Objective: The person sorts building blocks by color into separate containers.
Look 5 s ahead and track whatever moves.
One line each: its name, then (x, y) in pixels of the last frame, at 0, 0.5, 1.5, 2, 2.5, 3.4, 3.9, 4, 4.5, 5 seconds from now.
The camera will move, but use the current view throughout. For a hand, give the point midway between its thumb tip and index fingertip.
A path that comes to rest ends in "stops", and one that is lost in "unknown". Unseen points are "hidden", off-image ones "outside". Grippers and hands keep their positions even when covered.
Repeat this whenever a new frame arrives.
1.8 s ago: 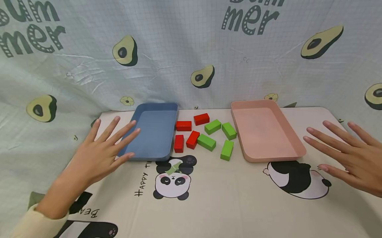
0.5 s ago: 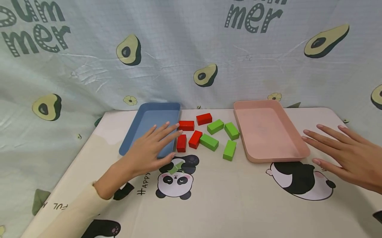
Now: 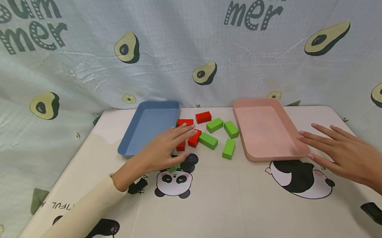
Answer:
green block: (229, 149) (229, 149) (229, 149) (229, 149) (230, 148) (230, 158) (233, 164) (233, 164) (236, 161) (240, 157)
left hand: (189, 142) (202, 143) (221, 141) (226, 146) (230, 153) (229, 157) (230, 163) (231, 162) (234, 161) (237, 156)
right hand: (300, 149) (302, 146) (296, 136) stops

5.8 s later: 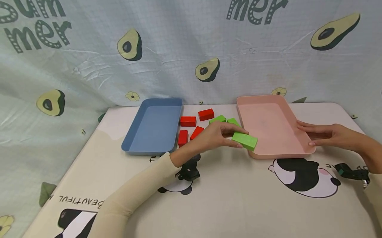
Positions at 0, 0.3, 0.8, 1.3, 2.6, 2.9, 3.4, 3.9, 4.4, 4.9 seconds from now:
green block: (245, 141) (245, 134) (247, 128) (250, 125) (261, 121) (263, 122) (265, 121) (264, 122) (266, 123) (268, 128)
left hand: (242, 140) (243, 134) (245, 128) (248, 125) (259, 121) (262, 121) (263, 120) (262, 121) (264, 122) (265, 127)

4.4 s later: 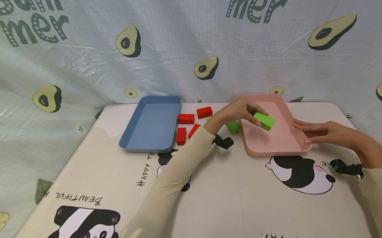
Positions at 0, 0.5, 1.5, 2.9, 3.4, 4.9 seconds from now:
green block: (264, 121) (266, 126) (274, 129) (281, 126) stops
left hand: (262, 120) (263, 125) (272, 127) (278, 126) (282, 124) (225, 122)

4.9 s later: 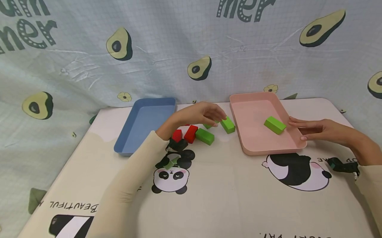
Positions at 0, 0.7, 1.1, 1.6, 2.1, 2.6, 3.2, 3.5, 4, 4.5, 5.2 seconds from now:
green block: (205, 136) (205, 136) (205, 136) (206, 136) (210, 135) (213, 130) (219, 127) (222, 127) (222, 124) (228, 124) (229, 125)
left hand: (219, 122) (202, 127) (200, 132) (201, 136) (206, 135) (209, 130) (218, 129) (221, 129) (221, 126) (227, 126) (229, 127)

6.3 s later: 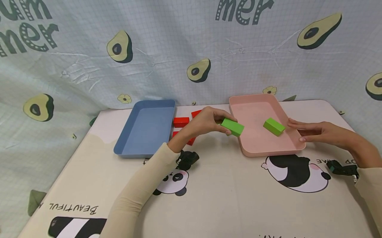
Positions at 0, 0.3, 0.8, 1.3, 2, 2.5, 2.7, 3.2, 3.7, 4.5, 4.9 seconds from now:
green block: (233, 127) (234, 127) (236, 126) (237, 126) (240, 124) (243, 124) (243, 124) (247, 124) (250, 127) (252, 130) (253, 131)
left hand: (231, 128) (232, 128) (234, 127) (235, 127) (237, 124) (241, 124) (242, 123) (245, 124) (249, 127) (250, 130) (250, 131)

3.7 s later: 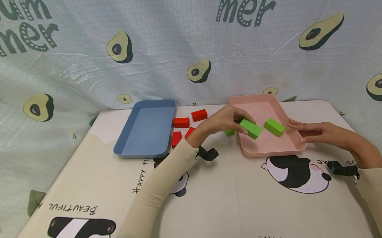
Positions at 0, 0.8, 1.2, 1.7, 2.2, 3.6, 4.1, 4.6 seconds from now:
green block: (251, 129) (252, 131) (253, 133) (257, 133) (259, 133) (267, 133) (273, 136) (274, 134)
left hand: (249, 129) (250, 131) (251, 133) (254, 133) (257, 133) (266, 132) (271, 136) (272, 134)

